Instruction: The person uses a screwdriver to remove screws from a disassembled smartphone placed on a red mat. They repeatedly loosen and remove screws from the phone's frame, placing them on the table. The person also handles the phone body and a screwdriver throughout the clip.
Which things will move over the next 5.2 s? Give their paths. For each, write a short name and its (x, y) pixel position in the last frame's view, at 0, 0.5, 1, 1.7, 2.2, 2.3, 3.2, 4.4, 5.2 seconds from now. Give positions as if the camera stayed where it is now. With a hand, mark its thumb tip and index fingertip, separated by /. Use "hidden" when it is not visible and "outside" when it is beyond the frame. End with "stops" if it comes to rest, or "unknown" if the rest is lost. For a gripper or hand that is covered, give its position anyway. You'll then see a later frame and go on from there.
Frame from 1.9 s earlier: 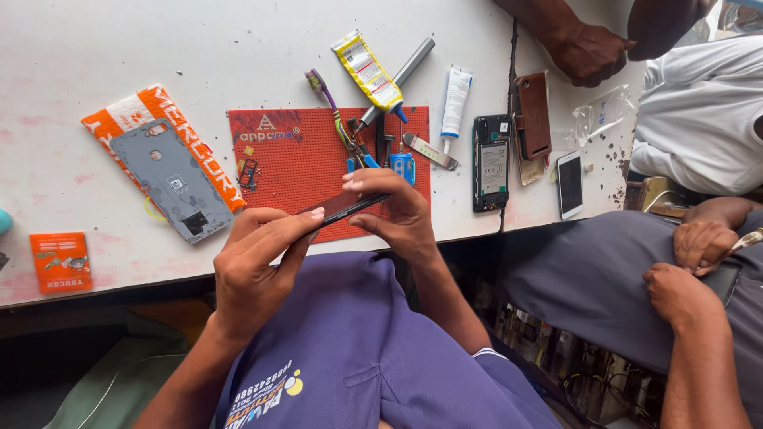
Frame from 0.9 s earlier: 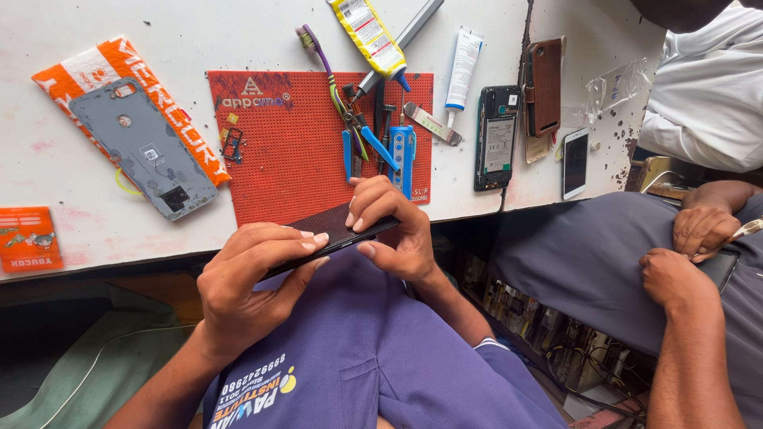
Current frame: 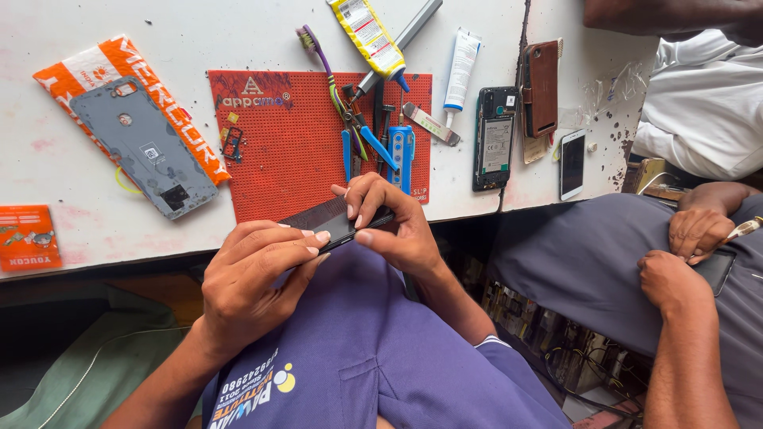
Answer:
black smartphone with its back removed: (327, 223) (331, 223) (330, 223) (327, 224) (326, 225) (326, 224) (327, 195) (291, 152) (292, 158)
left hand: (323, 251)/(312, 248) (324, 251)/(314, 250) (324, 250)/(318, 252) (321, 254)/(319, 252) (323, 253)/(319, 254) (323, 253)/(320, 255) (292, 198)/(271, 178) (267, 171)/(260, 167) (262, 175)/(254, 168)
right hand: (355, 238)/(363, 227) (346, 242)/(359, 226) (349, 239)/(364, 215) (350, 243)/(352, 223) (353, 242)/(354, 225) (352, 240)/(354, 223) (338, 207)/(357, 152) (312, 184)/(319, 129) (379, 119)/(392, 122)

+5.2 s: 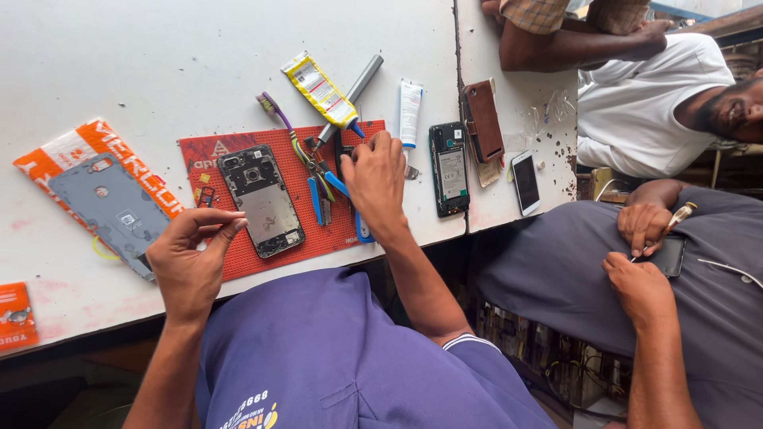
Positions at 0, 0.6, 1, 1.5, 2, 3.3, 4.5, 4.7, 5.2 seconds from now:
black precision screwdriver: (352, 179) (359, 168) (328, 218) (328, 219) (316, 207) (296, 178) (278, 179) (277, 179) (280, 166)
left hand: (240, 221)/(232, 215) (261, 231)/(256, 224) (270, 241)/(265, 235) (271, 240)/(265, 232) (273, 224)/(268, 218) (252, 182)/(278, 172) (219, 214)/(213, 213) (219, 211)/(212, 211) (234, 204)/(237, 204)
right hand: (344, 160)/(357, 161) (373, 163)/(399, 139) (331, 223)/(373, 202) (331, 224)/(372, 203) (324, 212)/(355, 194) (301, 183)/(317, 173) (283, 180)/(302, 170) (287, 179)/(300, 171) (290, 176)/(305, 160)

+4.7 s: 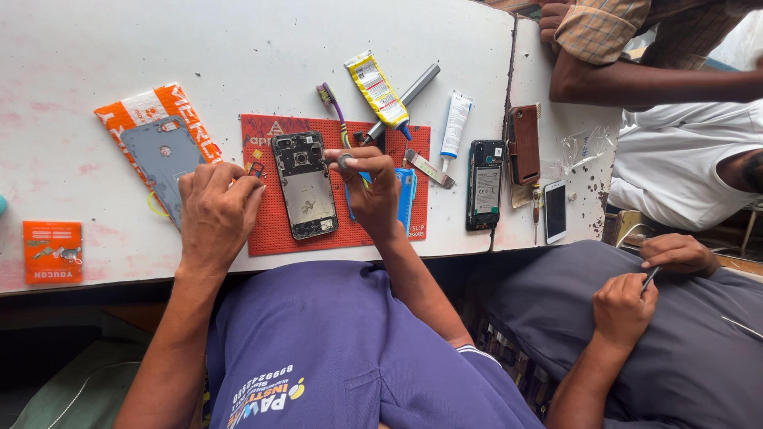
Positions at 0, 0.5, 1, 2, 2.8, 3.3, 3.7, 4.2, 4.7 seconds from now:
black precision screwdriver: (337, 161) (341, 150) (357, 184) (354, 167) (343, 159) (335, 168) (327, 163) (331, 164) (336, 164)
left hand: (263, 187)/(257, 186) (282, 182)/(283, 182) (287, 178)/(296, 187) (305, 179)/(312, 171) (276, 177)/(297, 162) (217, 180)/(216, 172) (262, 193)/(257, 188) (258, 189)/(252, 189) (272, 192)/(265, 190)
right hand: (336, 166)/(351, 160) (337, 164)/(357, 151) (353, 193)/(397, 181) (347, 174)/(382, 161) (330, 168)/(356, 154) (323, 171)/(346, 162) (320, 180)/(341, 166) (321, 173)/(344, 164) (328, 168)/(350, 159)

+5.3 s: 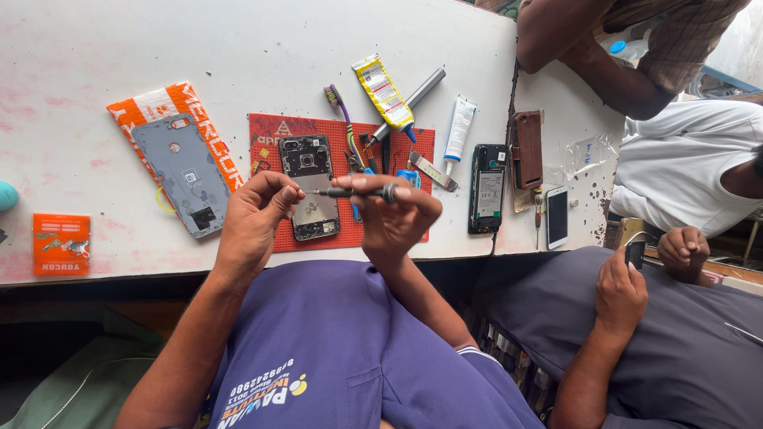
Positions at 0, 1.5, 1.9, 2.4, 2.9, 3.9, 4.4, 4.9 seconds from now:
black precision screwdriver: (353, 192) (337, 173) (324, 167) (316, 170) (311, 174) (315, 172) (318, 164) (356, 190)
left hand: (293, 189)/(297, 190) (291, 181)/(303, 176) (268, 180)/(299, 171) (239, 166)/(243, 155) (265, 193)/(261, 189) (272, 180)/(271, 173) (274, 173)/(270, 174) (291, 186)/(304, 187)
right hand: (360, 197)/(394, 190) (330, 183)/(357, 171) (318, 177)/(337, 166) (314, 174)/(329, 163) (310, 179)/(324, 170) (313, 175)/(330, 168) (313, 172)/(332, 157) (346, 195)/(397, 183)

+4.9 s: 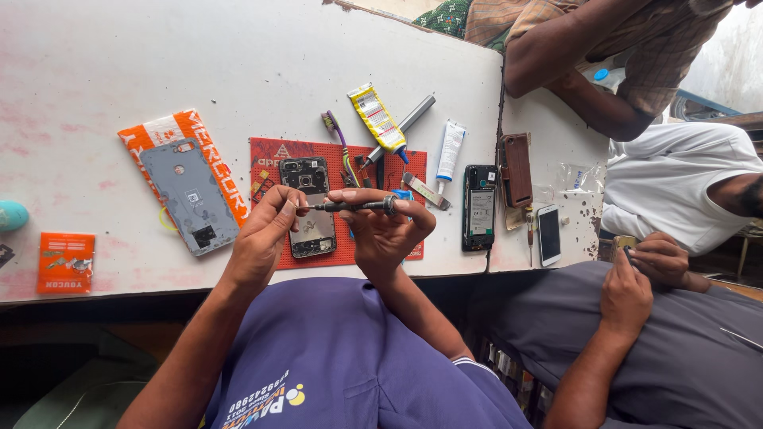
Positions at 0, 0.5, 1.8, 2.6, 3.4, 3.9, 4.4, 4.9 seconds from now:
black precision screwdriver: (352, 206) (349, 206) (356, 181) (340, 154) (332, 154) stops
left hand: (289, 204)/(301, 204) (290, 202)/(303, 203) (305, 182)/(308, 180) (291, 174)/(316, 165) (271, 164)/(290, 149) (238, 201)/(233, 196) (257, 214)/(248, 215) (264, 211)/(257, 213)
right hand: (342, 211)/(391, 199) (342, 214)/(388, 204) (345, 190)/(385, 180) (334, 163)/(355, 147) (331, 166)/(345, 152) (328, 167)/(350, 154) (327, 162)/(349, 155) (329, 158)/(345, 149)

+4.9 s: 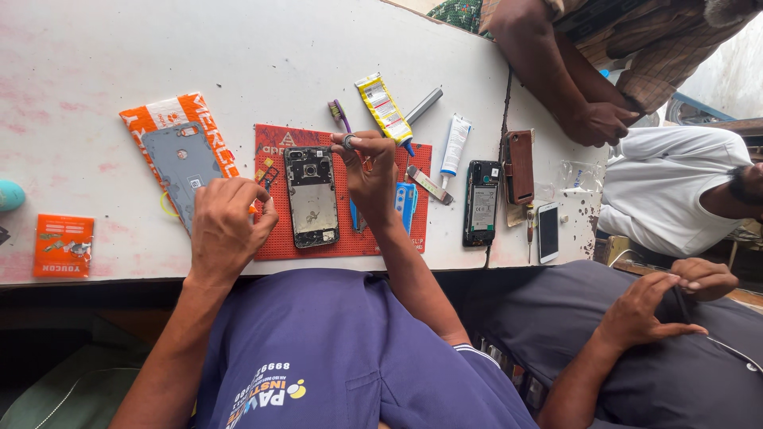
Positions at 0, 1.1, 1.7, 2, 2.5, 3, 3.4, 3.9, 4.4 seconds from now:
black precision screwdriver: (342, 143) (353, 205) (341, 146) (333, 131) (320, 133) (315, 140) (309, 143) stops
left hand: (269, 200)/(262, 202) (296, 199)/(291, 197) (291, 157)/(292, 148) (295, 142)/(297, 139) (266, 149)/(293, 144) (260, 148)/(285, 137) (243, 151)/(249, 139) (249, 165)/(251, 152) (286, 165)/(284, 153)
right hand: (338, 149)/(355, 140) (360, 212)/(395, 205) (345, 155)/(379, 137) (336, 139)/(365, 121) (321, 144)/(341, 126) (309, 155)/(330, 138) (313, 151)/(323, 140) (313, 154)/(327, 143) (314, 156)/(327, 147)

